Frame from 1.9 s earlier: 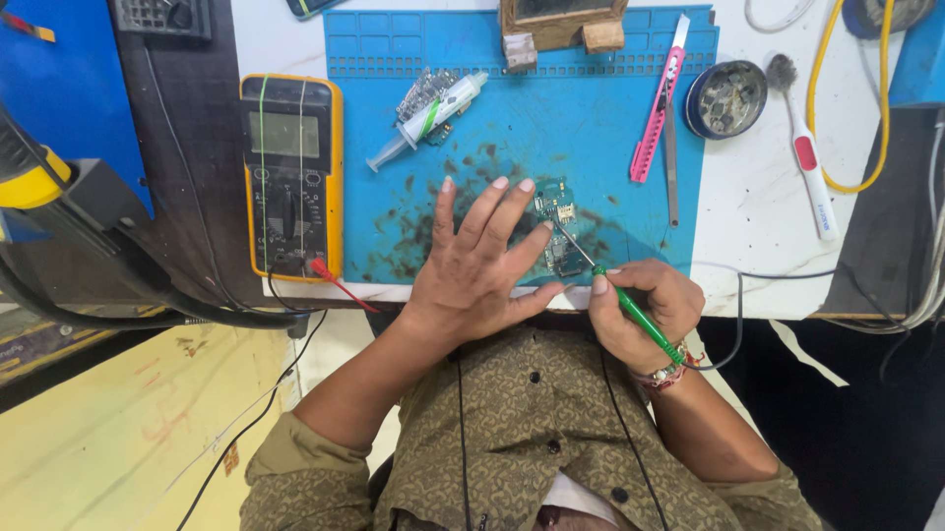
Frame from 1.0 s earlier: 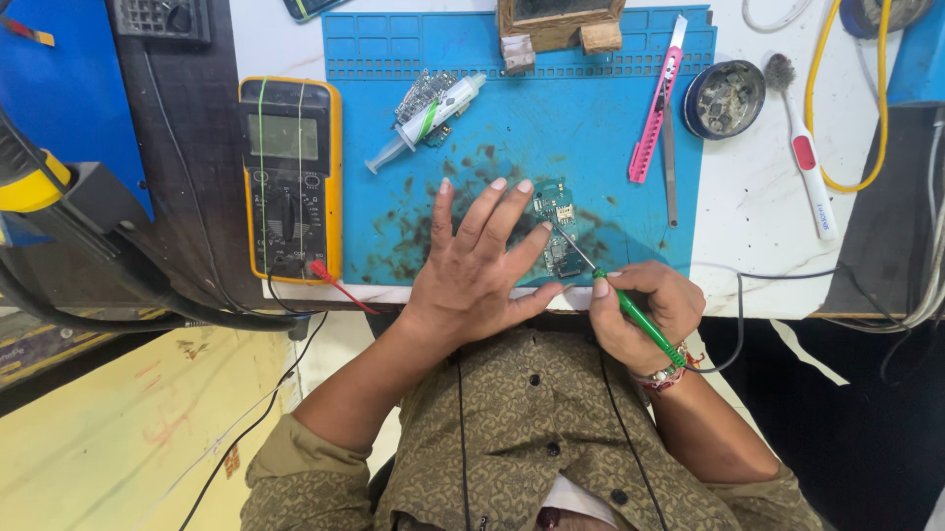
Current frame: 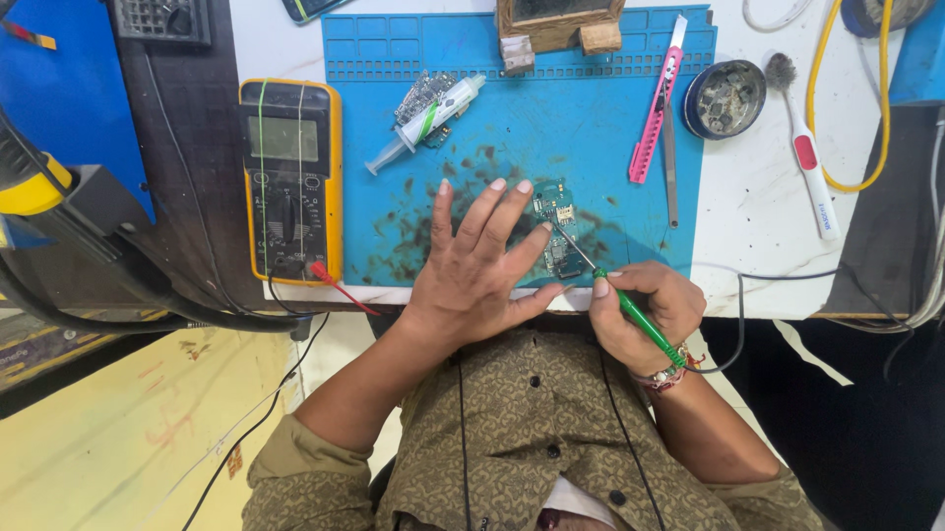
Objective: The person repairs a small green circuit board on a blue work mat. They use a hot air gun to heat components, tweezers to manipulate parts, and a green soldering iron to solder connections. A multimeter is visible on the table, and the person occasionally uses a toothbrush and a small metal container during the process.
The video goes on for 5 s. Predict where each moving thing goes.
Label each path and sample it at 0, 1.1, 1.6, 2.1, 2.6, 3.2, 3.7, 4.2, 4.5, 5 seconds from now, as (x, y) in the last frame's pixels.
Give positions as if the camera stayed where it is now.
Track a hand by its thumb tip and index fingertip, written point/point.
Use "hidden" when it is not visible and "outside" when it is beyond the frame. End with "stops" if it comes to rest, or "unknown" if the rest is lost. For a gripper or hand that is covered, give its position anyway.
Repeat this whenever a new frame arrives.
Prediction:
green soldering iron: (623, 301) (629, 302) (653, 283) (679, 264) (670, 265) (610, 306) stops
left hand: (559, 289)/(540, 233) (559, 289)/(541, 233) (559, 287)/(541, 232) (526, 286)/(574, 222) (544, 253)/(536, 195) (522, 261)/(520, 243) stops
right hand: (600, 277)/(618, 280) (609, 278)/(625, 276) (635, 275)/(634, 245) (663, 285)/(683, 230) (667, 276)/(672, 242) (585, 287)/(603, 284) stops

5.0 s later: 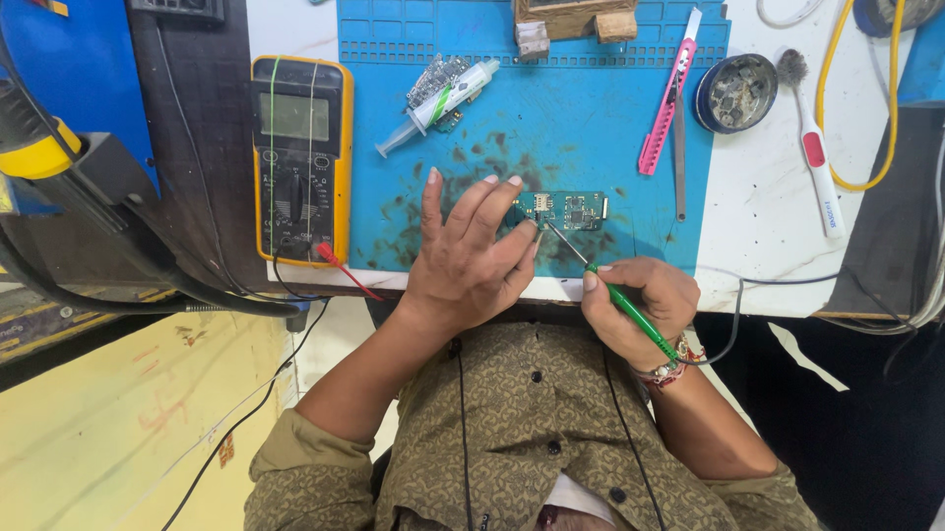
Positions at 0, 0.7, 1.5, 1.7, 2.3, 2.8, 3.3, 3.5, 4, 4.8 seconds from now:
green soldering iron: (613, 294) (615, 293) (689, 261) (643, 283) (623, 276) (616, 280) stops
right hand: (591, 274)/(609, 275) (592, 275)/(610, 275) (673, 256)/(679, 249) (627, 265)/(638, 257) (594, 264)/(614, 229) (600, 263)/(620, 258) (590, 264)/(609, 261) (590, 263)/(609, 261) (589, 262)/(608, 261) (597, 263)/(617, 261)

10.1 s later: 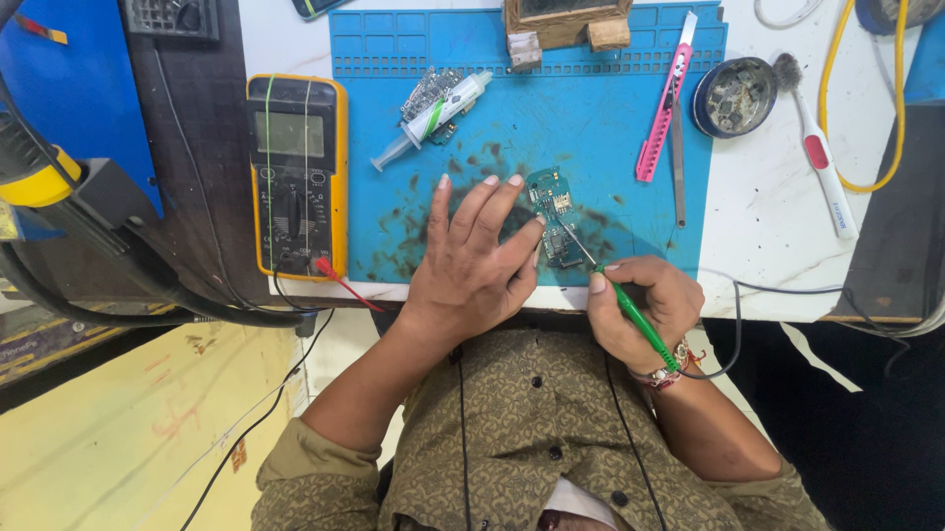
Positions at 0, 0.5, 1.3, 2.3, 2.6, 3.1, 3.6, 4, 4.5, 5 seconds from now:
green soldering iron: (619, 295) (616, 293) (618, 293) (609, 252) (625, 282) (673, 265) (626, 293) (609, 301) stops
left hand: (531, 259)/(535, 224) (531, 259)/(535, 222) (531, 258)/(535, 223) (525, 265)/(510, 252) (502, 260)/(522, 217) (532, 254)/(532, 199) (529, 255)/(518, 218) (528, 256)/(522, 236) stops
right hand: (598, 272)/(615, 271) (593, 270)/(611, 270) (598, 272)/(615, 270) (548, 261)/(596, 212) (597, 272)/(607, 227) (671, 277)/(687, 244) (606, 274)/(624, 267) (583, 280)/(605, 278) stops

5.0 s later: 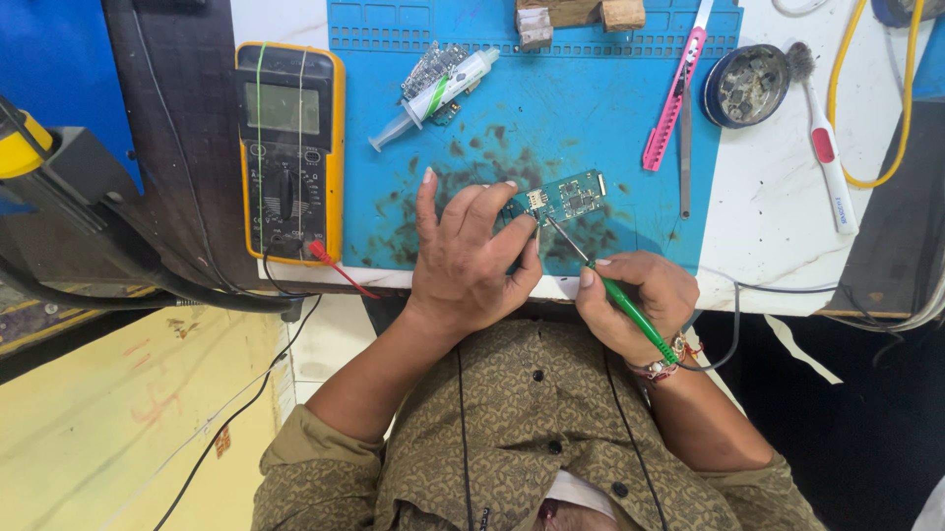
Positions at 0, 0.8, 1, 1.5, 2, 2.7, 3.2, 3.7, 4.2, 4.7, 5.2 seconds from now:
green soldering iron: (611, 289) (610, 288) (611, 289) (611, 289) (611, 289) (645, 282) (707, 251) (718, 273) (646, 283) (643, 275) (633, 272)
left hand: (533, 242)/(526, 223) (532, 242)/(527, 221) (532, 242)/(527, 221) (534, 243)/(527, 222) (533, 243)/(526, 223) (539, 246)/(517, 197) (527, 243)/(570, 207) (552, 235)/(541, 174) (545, 238)/(529, 195) (542, 244)/(523, 199) (543, 244)/(525, 205)
right hand: (585, 269)/(607, 266) (584, 268)/(606, 267) (585, 269)/(608, 269) (584, 268)/(608, 267) (587, 269)/(608, 267) (618, 262)/(621, 239) (656, 260)/(720, 225) (690, 272)/(737, 235) (624, 261)/(632, 245) (618, 246)/(630, 246) (606, 246)/(622, 246)

